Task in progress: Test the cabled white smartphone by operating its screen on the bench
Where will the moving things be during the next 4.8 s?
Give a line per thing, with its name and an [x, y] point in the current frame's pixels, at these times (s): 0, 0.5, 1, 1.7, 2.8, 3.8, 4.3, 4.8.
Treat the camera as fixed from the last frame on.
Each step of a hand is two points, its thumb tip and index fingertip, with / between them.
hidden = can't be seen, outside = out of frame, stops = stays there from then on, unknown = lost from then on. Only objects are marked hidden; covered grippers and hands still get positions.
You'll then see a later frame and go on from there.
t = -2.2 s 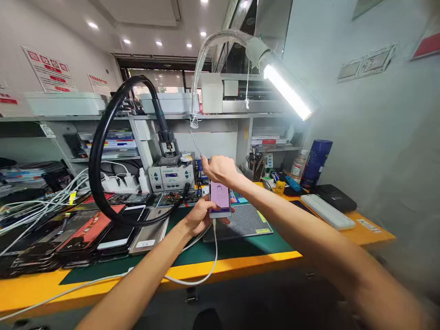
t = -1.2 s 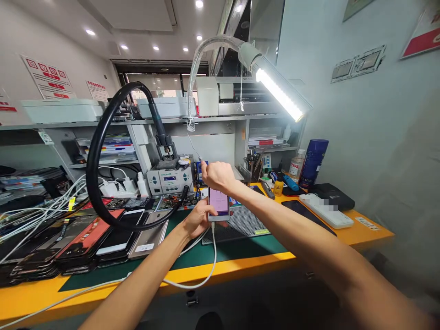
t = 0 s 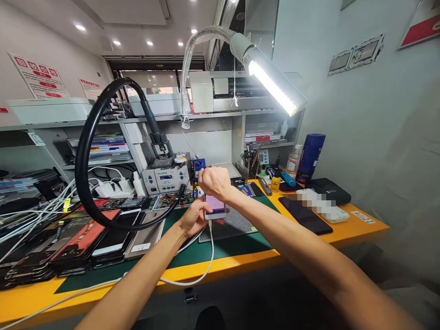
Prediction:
left hand: [213, 211]/[220, 197] [215, 207]/[223, 191] [205, 198]/[222, 190] [202, 186]/[221, 190] [206, 187]/[225, 193] stops
right hand: [204, 175]/[205, 180] [216, 154]/[215, 166] [225, 181]/[219, 192] [223, 199]/[210, 188] [223, 186]/[212, 192] stops

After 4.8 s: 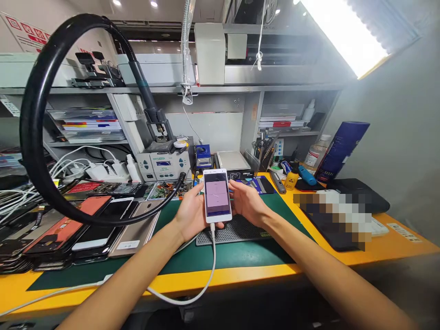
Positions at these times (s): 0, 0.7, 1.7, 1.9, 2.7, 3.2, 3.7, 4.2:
white smartphone with cable: [217, 195] [217, 197] [230, 190] [230, 192] [220, 199] [220, 199] [220, 200] [226, 197]
left hand: [208, 183]/[231, 191] [208, 183]/[231, 190] [214, 195]/[222, 187] [212, 196]/[220, 189] [205, 179]/[227, 192] [205, 181]/[226, 192] [210, 183]/[228, 193] [218, 190]/[227, 196]
right hand: [229, 180]/[213, 187] [222, 201]/[214, 192] [231, 193]/[219, 188] [234, 195]/[220, 187] [225, 198]/[218, 190] [226, 194]/[220, 191] [229, 189]/[225, 192] [233, 183]/[228, 186]

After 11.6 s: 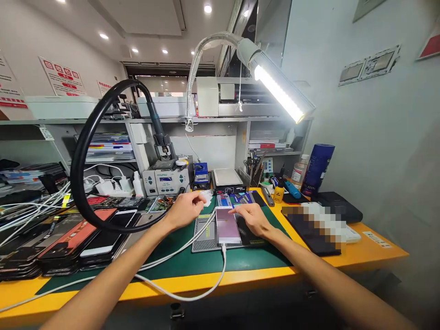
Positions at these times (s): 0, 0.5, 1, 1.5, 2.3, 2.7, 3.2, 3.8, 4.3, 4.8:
left hand: [203, 203]/[206, 207] [206, 208]/[214, 206] [208, 213]/[217, 204] stops
right hand: [235, 207]/[229, 217] [231, 213]/[225, 222] [229, 218]/[227, 229] [232, 214]/[226, 222] [230, 216]/[224, 224] [231, 217]/[226, 225] [231, 216]/[226, 225] [227, 218]/[222, 225] stops

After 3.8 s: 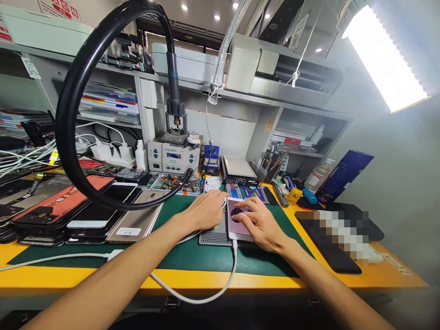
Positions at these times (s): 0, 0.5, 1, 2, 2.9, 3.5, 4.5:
right hand: [242, 213]/[233, 219] [240, 211]/[232, 216] [240, 212]/[232, 217] [243, 210]/[234, 214] [245, 213]/[236, 219] [249, 206]/[241, 212] [245, 218]/[235, 223]

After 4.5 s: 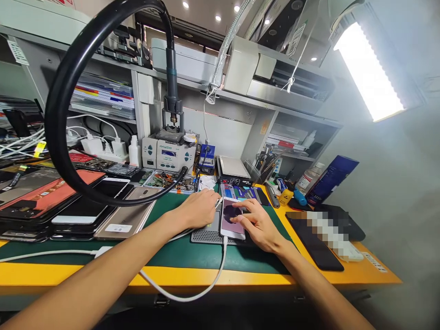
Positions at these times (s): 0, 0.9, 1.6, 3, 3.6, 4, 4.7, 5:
right hand: [238, 217]/[228, 222] [243, 212]/[236, 219] [232, 218]/[222, 214] [243, 218]/[234, 224] [233, 220]/[225, 216] [241, 208]/[235, 210] [245, 213]/[237, 216] [236, 203]/[231, 204]

